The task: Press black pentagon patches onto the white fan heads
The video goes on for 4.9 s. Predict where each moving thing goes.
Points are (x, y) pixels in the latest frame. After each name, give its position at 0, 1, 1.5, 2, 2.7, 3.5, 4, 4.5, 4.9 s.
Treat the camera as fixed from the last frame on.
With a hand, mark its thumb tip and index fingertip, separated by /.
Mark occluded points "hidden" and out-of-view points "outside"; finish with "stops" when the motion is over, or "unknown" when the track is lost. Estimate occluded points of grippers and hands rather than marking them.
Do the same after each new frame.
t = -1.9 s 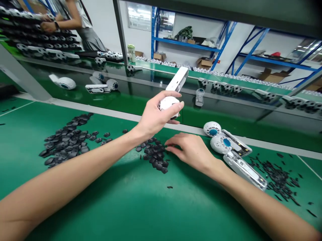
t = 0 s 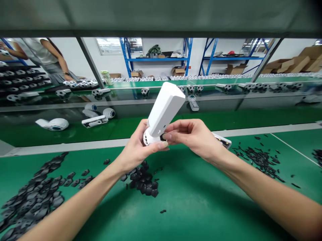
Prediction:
white handheld fan: (162, 117) (169, 121) (164, 118) (161, 116) (182, 122) stops
white handheld fan: (100, 118) (100, 118) (100, 118) (100, 118) (134, 116) (124, 113) (127, 113) (151, 134) (157, 136)
left hand: (168, 142)/(160, 126) (168, 143)/(160, 134) unknown
right hand: (161, 141)/(164, 134) (157, 149)/(151, 126) unknown

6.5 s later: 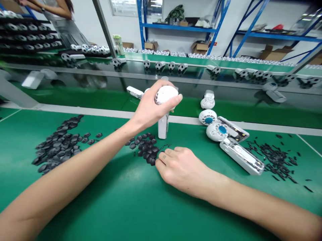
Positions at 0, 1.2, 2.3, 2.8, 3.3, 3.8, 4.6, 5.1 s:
white handheld fan: (165, 108) hidden (156, 99) (155, 102) (156, 103) (157, 94) (159, 88) (164, 90)
black pentagon patch: hidden hidden (153, 96) (159, 99) (160, 102) (160, 97) (163, 102) (166, 105)
black pentagon patch: hidden hidden hidden hidden (151, 151) (164, 160) hidden hidden

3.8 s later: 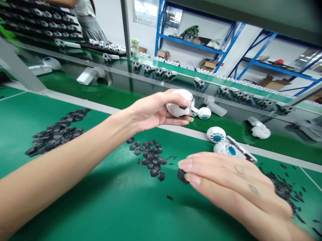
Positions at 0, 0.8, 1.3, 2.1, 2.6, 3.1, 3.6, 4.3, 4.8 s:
white handheld fan: (180, 104) (184, 98) (188, 101) (186, 99) (183, 100) (185, 101) (195, 99) (196, 103) (189, 99)
black pentagon patch: (183, 107) (185, 112) (188, 116) (186, 119) (184, 118) (187, 122) hidden hidden hidden
black pentagon patch: (182, 176) hidden hidden hidden hidden (199, 128) (198, 126) (198, 128) hidden
left hand: (194, 101)/(189, 99) (195, 94)/(189, 94) (202, 99)/(191, 98) (199, 101)/(188, 101) (197, 101)/(187, 102) (197, 105)/(188, 104) (197, 111)/(197, 115) (206, 133)/(196, 122) (200, 117)/(188, 111)
right hand: (195, 187)/(181, 183) (194, 145)/(194, 152) (180, 142)/(173, 141) (193, 137)/(193, 140) (187, 141)/(181, 145) (204, 130)/(199, 133) (196, 128)/(198, 130) (198, 131)/(192, 132) (197, 136)/(192, 141)

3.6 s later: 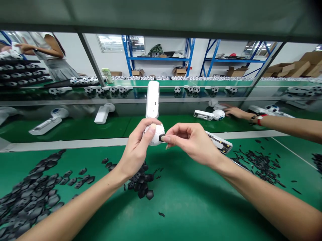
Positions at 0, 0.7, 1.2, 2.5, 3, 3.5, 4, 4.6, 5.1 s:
white handheld fan: (153, 115) (155, 119) (148, 117) (144, 112) (164, 115) (173, 124) (189, 137) (187, 126) (160, 114)
black pentagon patch: (162, 137) (162, 140) hidden (152, 133) hidden hidden hidden hidden hidden
black pentagon patch: hidden hidden hidden (157, 158) (167, 138) hidden hidden hidden (157, 150)
left hand: (156, 125)/(161, 128) (171, 141)/(162, 133) (161, 129)/(153, 126) (154, 123)/(152, 116) (171, 148)/(165, 129) (176, 149)/(165, 137) (183, 151)/(167, 149) (179, 146)/(165, 148) (172, 132)/(164, 133)
right hand: (159, 141)/(165, 141) (159, 143)/(160, 144) (163, 147)/(161, 152) (162, 157)/(153, 165) (163, 144)/(170, 135) (160, 151)/(168, 143) (164, 153)/(168, 151) (154, 156)/(161, 149) (160, 139)/(168, 148)

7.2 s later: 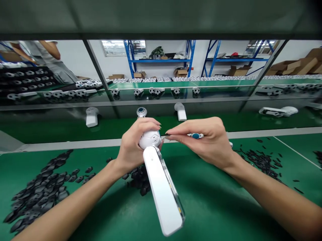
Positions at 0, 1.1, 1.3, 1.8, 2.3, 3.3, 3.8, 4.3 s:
white handheld fan: (159, 174) (162, 171) (152, 151) (131, 130) (139, 140) (168, 181) (169, 189) (172, 189)
black pentagon patch: (167, 135) (167, 146) (167, 148) (165, 148) (163, 149) (156, 147) (162, 149) hidden
left hand: (164, 140)/(160, 131) (164, 138)/(160, 130) (157, 131)/(149, 118) (150, 122)/(132, 105) (144, 119)/(131, 108) (166, 144)/(164, 138) (165, 146)/(167, 145) (162, 148)/(169, 143)
right hand: (168, 136)/(165, 140) (172, 132)/(169, 136) (181, 151)/(180, 154) (168, 148)/(169, 147) (171, 149)/(170, 153) (153, 147)/(164, 150) (153, 164)/(171, 150) (155, 162)/(168, 141)

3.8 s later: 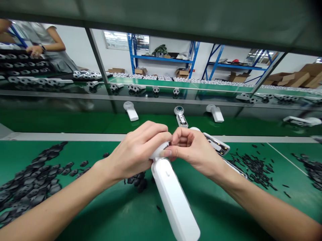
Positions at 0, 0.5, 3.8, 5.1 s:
white handheld fan: (131, 111) (131, 111) (153, 115) (161, 129)
black pentagon patch: hidden hidden (155, 181) (170, 126)
left hand: (168, 145)/(170, 143) (164, 146)/(172, 141) (162, 110)/(153, 106) (171, 114)/(166, 115)
right hand: (157, 162)/(173, 148) (157, 160)/(170, 139) (156, 180)/(156, 180) (170, 125)/(172, 130)

